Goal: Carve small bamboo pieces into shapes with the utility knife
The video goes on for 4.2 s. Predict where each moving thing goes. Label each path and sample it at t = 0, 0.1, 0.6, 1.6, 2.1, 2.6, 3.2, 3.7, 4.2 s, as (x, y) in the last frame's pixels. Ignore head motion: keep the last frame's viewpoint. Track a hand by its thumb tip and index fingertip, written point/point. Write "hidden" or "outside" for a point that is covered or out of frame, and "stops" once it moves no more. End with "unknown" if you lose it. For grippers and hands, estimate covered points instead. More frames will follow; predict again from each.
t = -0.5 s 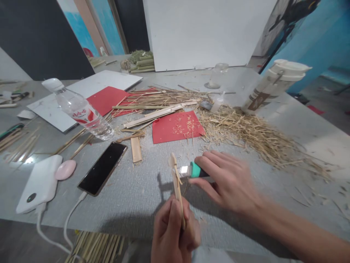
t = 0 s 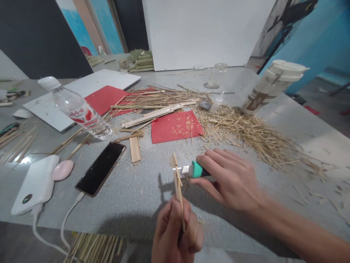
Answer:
carved bamboo strip: (179, 192) (179, 191) (182, 190) (179, 190) (191, 200) (192, 193) (184, 187) stops
green and black utility knife: (201, 170) (199, 171) (203, 168) (195, 171) (212, 169) (212, 166) (205, 167) (210, 172) (217, 180)
left hand: (175, 201)/(186, 224) (175, 200)/(186, 223) (177, 200)/(190, 226) (178, 198)/(192, 221) (193, 212)/(197, 239) (190, 192)/(203, 205) (180, 176)/(193, 195) (186, 182)/(189, 205) (189, 187)/(186, 207)
right hand: (189, 179)/(199, 173) (188, 179)/(199, 174) (191, 177)/(201, 171) (183, 176)/(195, 178) (206, 185)/(204, 168) (204, 177)/(205, 168) (197, 174)/(200, 172) (209, 182)/(212, 181) (215, 175)/(226, 192)

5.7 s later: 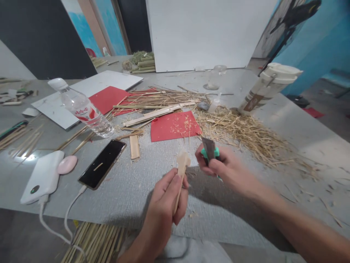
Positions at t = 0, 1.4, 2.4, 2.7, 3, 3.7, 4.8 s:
carved bamboo strip: (180, 182) (190, 185) (183, 171) (175, 172) (180, 177) (165, 175) (164, 178)
green and black utility knife: (210, 153) (216, 155) (220, 148) (217, 150) (218, 153) (208, 161) (202, 166)
left hand: (180, 171)/(187, 189) (190, 179)/(197, 193) (187, 186)/(178, 163) (174, 172)/(190, 183) (183, 183)/(199, 203) (163, 184)/(183, 209) (160, 190)/(177, 204)
right hand: (201, 158)/(200, 165) (195, 169)/(188, 156) (195, 161)/(199, 150) (191, 167)/(193, 156) (193, 165)/(190, 153) (192, 166)/(193, 165) (197, 171)/(200, 166)

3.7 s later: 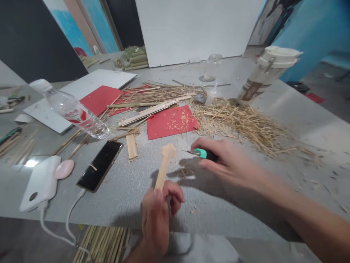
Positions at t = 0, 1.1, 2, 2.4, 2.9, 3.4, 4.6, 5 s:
green and black utility knife: (207, 155) (200, 161) (198, 159) (198, 159) (198, 159) (199, 159) (198, 161) (203, 159)
left hand: (160, 182)/(184, 206) (159, 189)/(177, 201) (160, 186)/(184, 196) (158, 187)/(180, 201) (159, 188)/(181, 198) (165, 188)/(183, 199) (162, 187)/(183, 202) (176, 180)/(181, 171)
right hand: (190, 161)/(192, 160) (195, 167)/(198, 161) (190, 162)/(196, 161) (193, 159)/(198, 160) (196, 157)/(202, 162) (197, 156)/(201, 161) (196, 157)/(199, 161) (193, 164)/(195, 166)

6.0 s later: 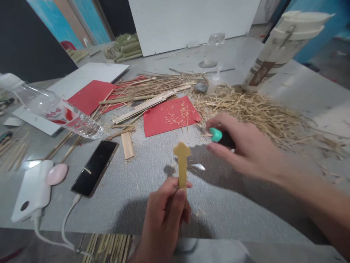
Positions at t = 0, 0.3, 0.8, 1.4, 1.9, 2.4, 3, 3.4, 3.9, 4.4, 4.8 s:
carved bamboo strip: (183, 173) (180, 173) (181, 172) (178, 172) (179, 173) (179, 173) (177, 181) (169, 175) (169, 173) (174, 166) (174, 162)
green and black utility knife: (221, 138) (215, 151) (213, 157) (219, 149) (210, 154) (207, 159) (210, 145) (199, 159) (195, 160) stops
left hand: (182, 184)/(192, 189) (182, 184)/(189, 188) (182, 183)/(190, 189) (178, 184)/(189, 189) (181, 184)/(189, 189) (181, 185)/(188, 188) (171, 190)/(175, 199) (164, 180)/(161, 196) (166, 180)/(164, 192) (168, 176)/(163, 183) (171, 167)/(168, 171)
right hand: (205, 142)/(205, 134) (206, 156)/(204, 155) (206, 164)/(203, 161) (207, 154)/(203, 155) (199, 161)/(200, 160) (198, 168)/(198, 164) (203, 145)/(197, 145) (195, 164)/(196, 164) (199, 167)/(199, 167) (201, 167)/(197, 166) (200, 165)/(196, 164)

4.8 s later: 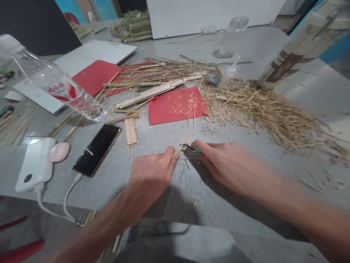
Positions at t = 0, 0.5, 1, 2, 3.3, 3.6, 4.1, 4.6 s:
carved bamboo strip: (176, 153) (174, 149) (175, 149) (178, 148) (181, 145) (182, 144) (186, 144) (187, 143)
green and black utility knife: (198, 150) (199, 148) (198, 149) (196, 148) (192, 144) (194, 145) (196, 148) (197, 146)
left hand: (173, 157)/(170, 161) (174, 151)/(174, 156) (175, 152)/(173, 157) (177, 150)/(173, 153) (180, 150)/(175, 151) (178, 148)/(175, 150) (182, 149)/(179, 152) (182, 148)/(179, 150)

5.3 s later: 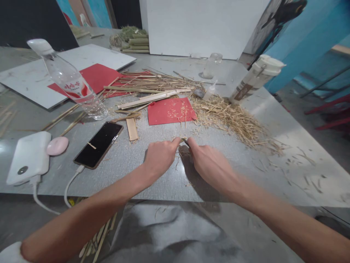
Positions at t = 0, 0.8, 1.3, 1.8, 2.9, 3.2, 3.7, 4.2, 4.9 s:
green and black utility knife: (188, 144) (185, 141) (187, 142) (185, 141) (186, 141) (191, 149) (186, 142) (195, 155) (186, 142)
right hand: (197, 154)/(190, 152) (192, 151)/(186, 149) (192, 150)/(187, 150) (192, 149)/(187, 149) (195, 151)/(188, 149) (189, 146)/(186, 147) (191, 148)/(186, 147) (188, 147)/(186, 150) (194, 151)/(187, 147)

